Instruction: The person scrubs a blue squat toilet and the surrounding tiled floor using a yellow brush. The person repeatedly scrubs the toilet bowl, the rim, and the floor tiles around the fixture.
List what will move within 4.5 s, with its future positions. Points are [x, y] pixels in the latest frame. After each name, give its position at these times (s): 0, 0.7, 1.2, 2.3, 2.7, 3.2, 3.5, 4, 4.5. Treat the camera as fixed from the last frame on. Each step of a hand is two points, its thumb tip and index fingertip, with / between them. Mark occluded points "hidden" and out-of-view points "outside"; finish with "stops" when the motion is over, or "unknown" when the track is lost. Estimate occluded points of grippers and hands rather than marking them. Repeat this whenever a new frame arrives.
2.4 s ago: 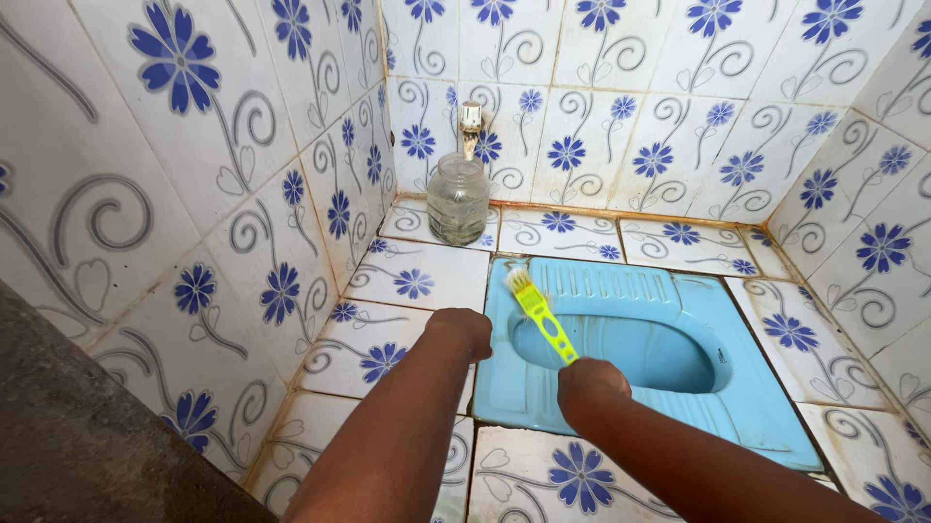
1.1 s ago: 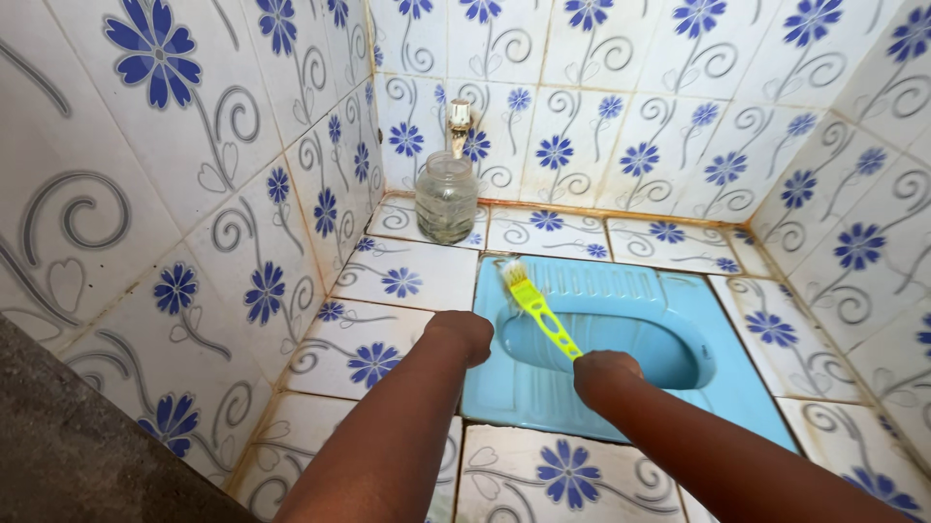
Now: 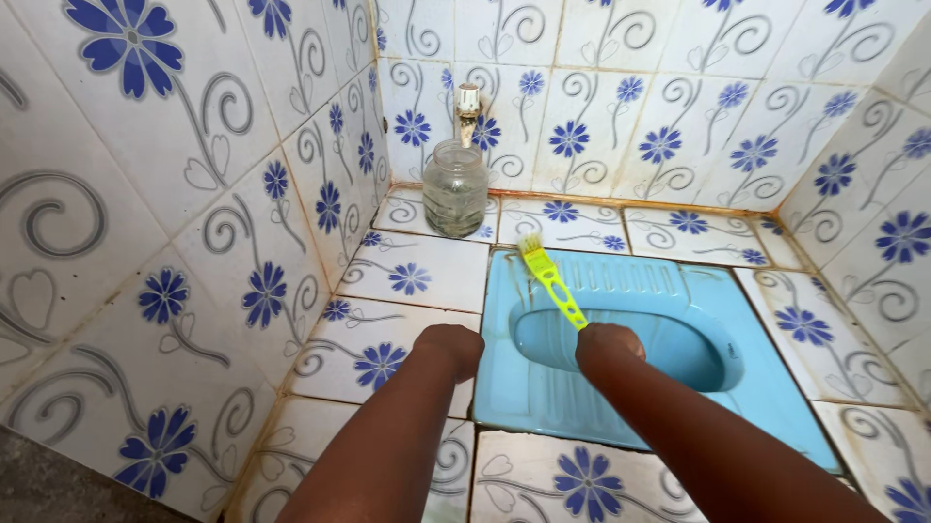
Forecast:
yellow scrub brush: [554, 286] [564, 305] [568, 304] [545, 321] [538, 324] [549, 291] [541, 328] [543, 279] [538, 323]
left hand: [454, 369]/[459, 370] [475, 339]/[481, 339] [455, 344]/[458, 343] [473, 359]/[475, 358] [472, 365]/[470, 366] [462, 374]/[460, 371] [466, 369]/[467, 368] [458, 367]/[460, 368] [466, 368]/[465, 366]
right hand: [601, 367]/[601, 347] [633, 367]/[625, 348] [644, 350]/[638, 337] [590, 432]/[580, 367] [588, 446]/[575, 374] [595, 388]/[584, 362] [585, 447]/[575, 381] [580, 370]/[573, 348] [580, 442]/[573, 416]

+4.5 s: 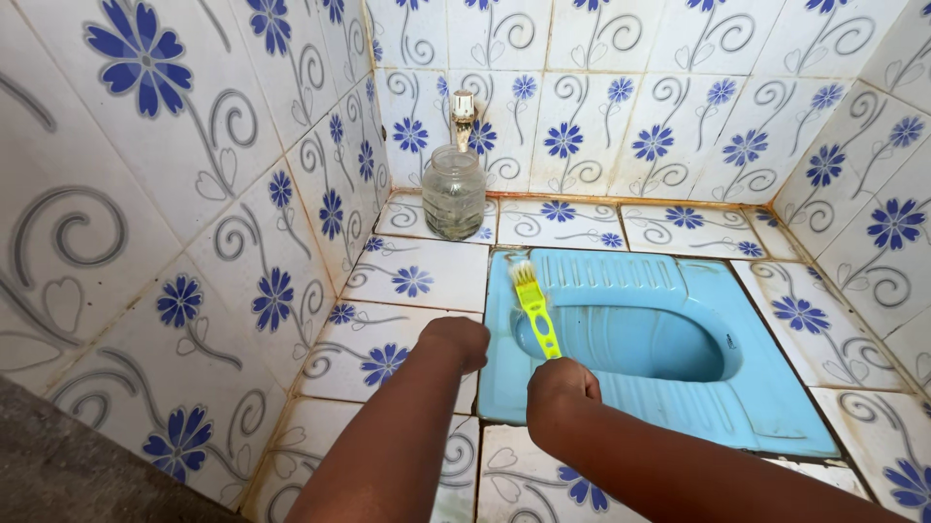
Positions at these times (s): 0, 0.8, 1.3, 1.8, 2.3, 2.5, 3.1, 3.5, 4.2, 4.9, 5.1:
yellow scrub brush: [538, 314] [547, 271] [536, 300] [546, 293] [538, 285] [542, 276] [537, 281] [547, 295] [543, 276] [543, 297] [535, 278]
left hand: [470, 359]/[469, 357] [466, 357]/[465, 356] [472, 352]/[472, 352] [469, 353]/[470, 354] [468, 358]/[469, 356] [471, 356]/[470, 354] [472, 360]/[468, 358] [467, 350]/[464, 355] [455, 357]/[458, 358] [477, 334]/[475, 334] [476, 336]/[478, 336]
right hand: [582, 427]/[575, 403] [583, 362]/[578, 342] [580, 404]/[573, 382] [590, 393]/[585, 369] [577, 383]/[574, 358] [583, 375]/[579, 355] [577, 379]/[572, 360] [602, 395]/[591, 369] [586, 372]/[581, 351] [591, 399]/[582, 374] [577, 372]/[570, 350]

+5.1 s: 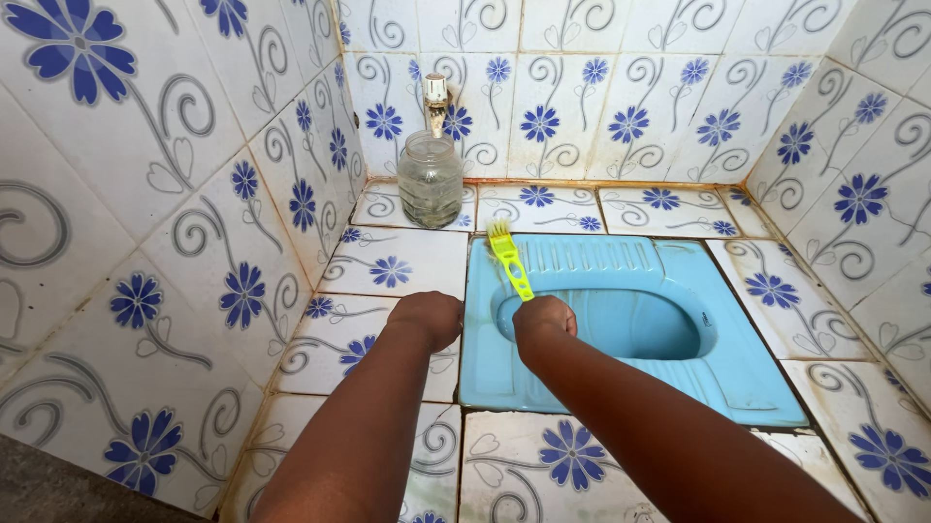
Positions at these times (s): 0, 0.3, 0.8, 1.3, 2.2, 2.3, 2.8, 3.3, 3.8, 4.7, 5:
yellow scrub brush: [512, 266] [518, 285] [519, 261] [518, 296] [613, 260] [546, 269] [531, 275] [654, 276] [573, 291] [791, 289] [642, 273]
left hand: [453, 327]/[455, 327] [453, 329]/[455, 329] [443, 336]/[448, 339] [451, 330]/[454, 331] [440, 328]/[443, 331] [436, 330]/[439, 331] [439, 326]/[443, 328] [437, 333]/[441, 335] [467, 326]/[469, 329] [512, 310]/[518, 311] [515, 313]/[518, 316]
right hand: [556, 358]/[549, 336] [564, 389]/[554, 359] [567, 342]/[561, 318] [568, 392]/[558, 367] [641, 320]/[643, 319] [589, 326]/[593, 324] [592, 359]/[592, 330] [676, 353]/[682, 341] [625, 374]/[625, 361] [798, 376]/[802, 368] [691, 356]/[689, 344]

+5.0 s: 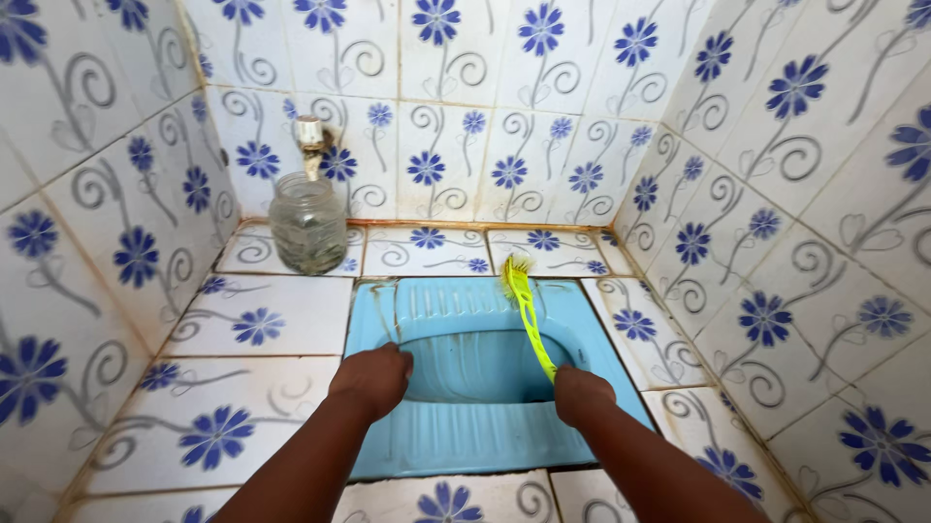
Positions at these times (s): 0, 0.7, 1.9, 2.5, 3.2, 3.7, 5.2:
yellow scrub brush: [528, 318] [546, 324] [446, 334] [624, 328] [538, 319] [585, 311] [637, 312]
left hand: [393, 376]/[398, 378] [402, 377]/[402, 377] [390, 382]/[388, 379] [384, 375]/[387, 374] [389, 375]/[392, 371] [401, 381]/[403, 379] [560, 360]/[555, 361]
right hand: [575, 399]/[573, 385] [583, 400]/[581, 393] [510, 406]/[509, 395] [648, 415]/[652, 410] [604, 397]/[601, 387] [608, 381]/[608, 352] [651, 373]/[650, 354]

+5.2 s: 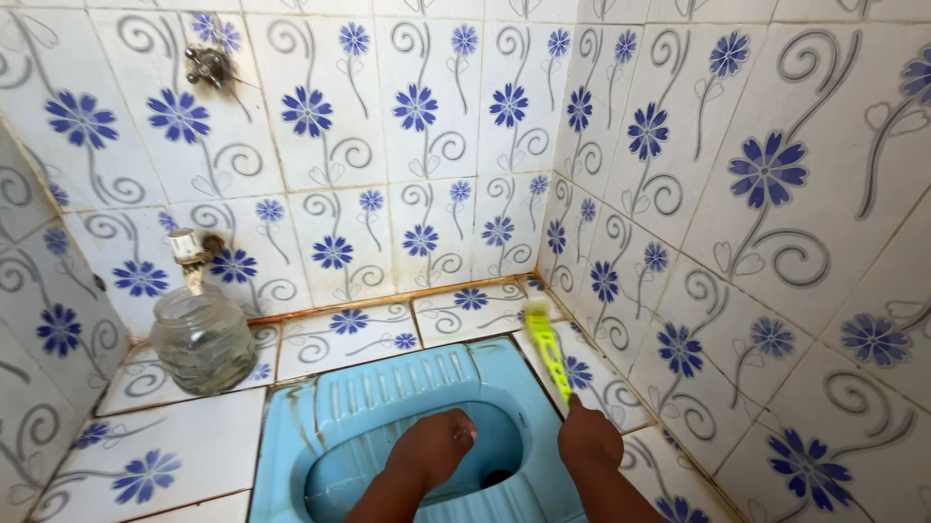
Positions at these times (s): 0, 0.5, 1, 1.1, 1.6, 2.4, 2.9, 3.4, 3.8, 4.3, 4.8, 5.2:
yellow scrub brush: [553, 357] [549, 336] [482, 322] [532, 314] [474, 316] [513, 321] [489, 326] [406, 351] [493, 345] [383, 409] [544, 377] [361, 435]
left hand: [472, 435]/[469, 435] [482, 415]/[479, 414] [426, 393]/[426, 396] [425, 391]/[423, 393] [427, 360]/[425, 362] [418, 319]/[410, 347] [399, 341]/[390, 356] [359, 386]/[358, 387] [336, 414]/[331, 411] [281, 427]/[271, 423] [262, 463]/[254, 460] [247, 475]/[237, 472]
right hand: [575, 420]/[573, 398] [567, 394]/[566, 390] [510, 370]/[515, 377] [538, 362]/[537, 356] [511, 366]/[507, 360] [530, 378]/[528, 372] [522, 382]/[518, 371] [440, 410]/[438, 412] [499, 401]/[498, 400] [427, 491]/[419, 467] [573, 446]/[571, 437] [416, 504]/[411, 477]

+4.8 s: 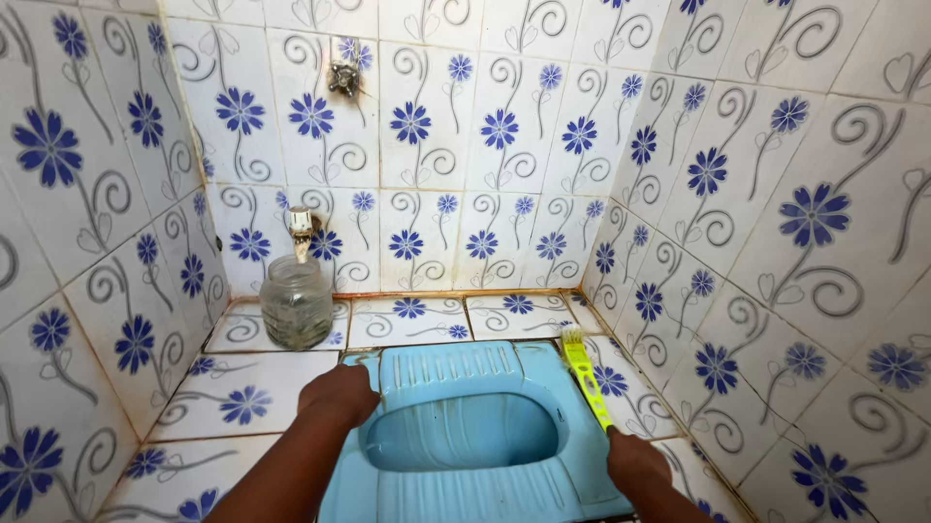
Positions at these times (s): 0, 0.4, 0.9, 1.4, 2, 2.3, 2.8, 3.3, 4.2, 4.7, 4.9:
yellow scrub brush: [588, 382] [430, 400] [486, 387] [467, 375] [465, 363] [446, 403] [435, 404] [491, 401] [588, 382] [572, 376] [550, 382]
left hand: [366, 400]/[356, 399] [356, 407]/[344, 405] [327, 413]/[319, 411] [336, 417]/[327, 409] [329, 420]/[320, 416] [316, 425]/[311, 420] [314, 429]/[310, 423] [300, 430]/[301, 419] [342, 449]/[334, 434] [362, 454]/[355, 441] [364, 452]/[356, 440]
right hand: [609, 446]/[606, 440] [472, 465]/[468, 444] [526, 441]/[532, 439] [502, 437]/[505, 434] [497, 424]/[498, 421] [469, 489]/[472, 478] [453, 483]/[454, 466] [506, 467]/[511, 464] [592, 446]/[599, 445] [589, 451]/[592, 432] [587, 456]/[587, 443]

